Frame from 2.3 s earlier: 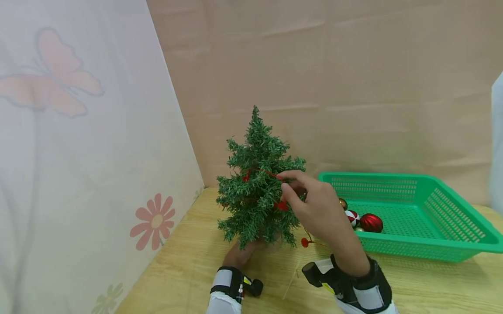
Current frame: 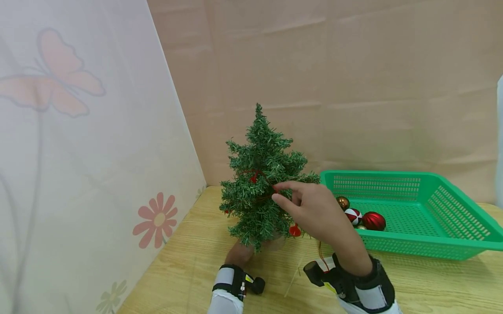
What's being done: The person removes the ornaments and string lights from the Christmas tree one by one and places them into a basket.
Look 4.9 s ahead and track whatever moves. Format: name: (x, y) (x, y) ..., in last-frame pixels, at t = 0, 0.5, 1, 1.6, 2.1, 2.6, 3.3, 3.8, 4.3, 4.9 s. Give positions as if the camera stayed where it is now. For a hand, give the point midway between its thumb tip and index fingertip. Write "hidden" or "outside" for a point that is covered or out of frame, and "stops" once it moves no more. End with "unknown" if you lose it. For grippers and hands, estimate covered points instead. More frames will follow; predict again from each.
red string lights with pom-poms: (295, 229) (286, 217) (286, 217) (293, 217) (294, 215) (294, 217) (295, 216) (290, 228) (290, 238) (290, 232)
left hand: (257, 242) (256, 244) (267, 227) (264, 232) (269, 247) unknown
right hand: (276, 195) (282, 191) (282, 188) (283, 187) (286, 184) (286, 186) (288, 185) (278, 195) (269, 215) (273, 202)

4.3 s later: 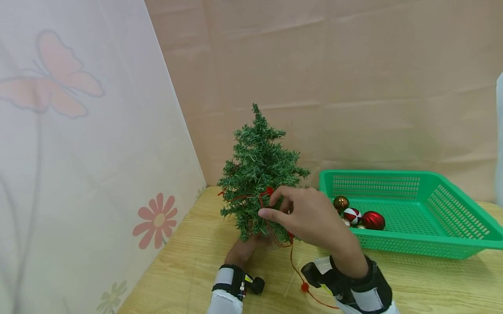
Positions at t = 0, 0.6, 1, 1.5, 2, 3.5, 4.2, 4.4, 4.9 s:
red string lights with pom-poms: (290, 237) (290, 231) (280, 230) (286, 229) (287, 232) (302, 242) (298, 255) (285, 230) (295, 264)
right hand: (269, 214) (273, 201) (273, 195) (275, 192) (276, 195) (281, 219) (282, 224) (277, 221) (268, 228)

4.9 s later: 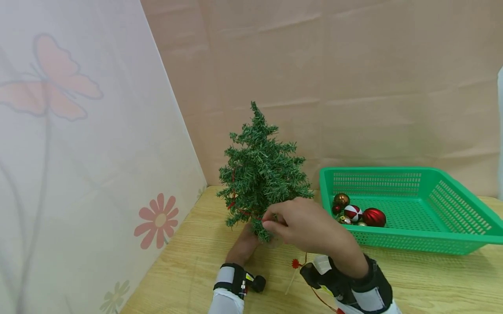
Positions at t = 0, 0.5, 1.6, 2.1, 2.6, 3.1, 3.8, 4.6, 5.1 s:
red string lights with pom-poms: (296, 263) (262, 246) (262, 260) (261, 261) (279, 247) (278, 243) (279, 249) (276, 251) (266, 256)
right hand: (267, 226) (248, 230) (255, 230) (262, 230) (267, 214) (267, 209) (270, 200) (268, 202) (266, 213)

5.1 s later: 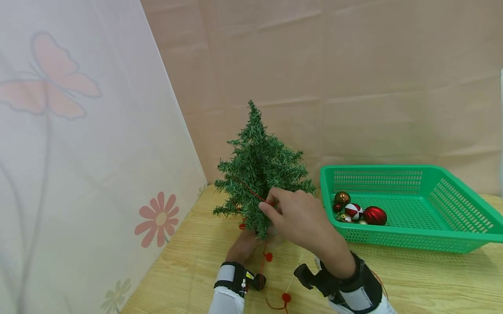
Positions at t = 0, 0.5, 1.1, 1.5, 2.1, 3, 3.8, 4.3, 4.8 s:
red string lights with pom-poms: (268, 256) (270, 256) (275, 260) (270, 256) (275, 255) (281, 259) (280, 260) (299, 262) (298, 264)
right hand: (268, 213) (265, 211) (267, 215) (267, 201) (265, 202) (264, 206) (270, 205) stops

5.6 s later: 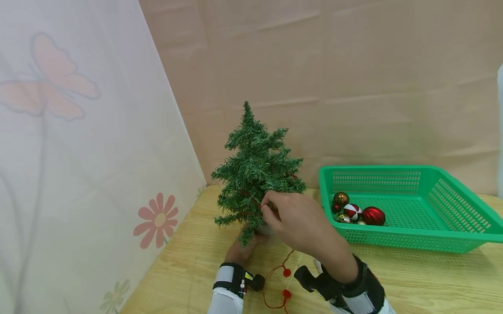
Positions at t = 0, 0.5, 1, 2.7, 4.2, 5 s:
red string lights with pom-poms: (284, 263) (284, 264) (279, 264) (280, 263) (288, 264) (300, 263)
right hand: (266, 214) (263, 211) (269, 209) (272, 204) stops

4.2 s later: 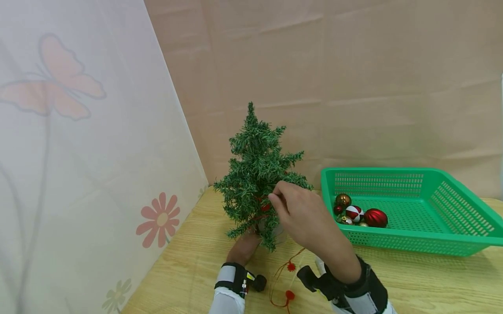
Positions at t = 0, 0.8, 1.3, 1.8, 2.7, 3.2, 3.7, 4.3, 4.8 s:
red string lights with pom-poms: (291, 264) (303, 264) (303, 260) (292, 259) (287, 258) (298, 262) (286, 262) stops

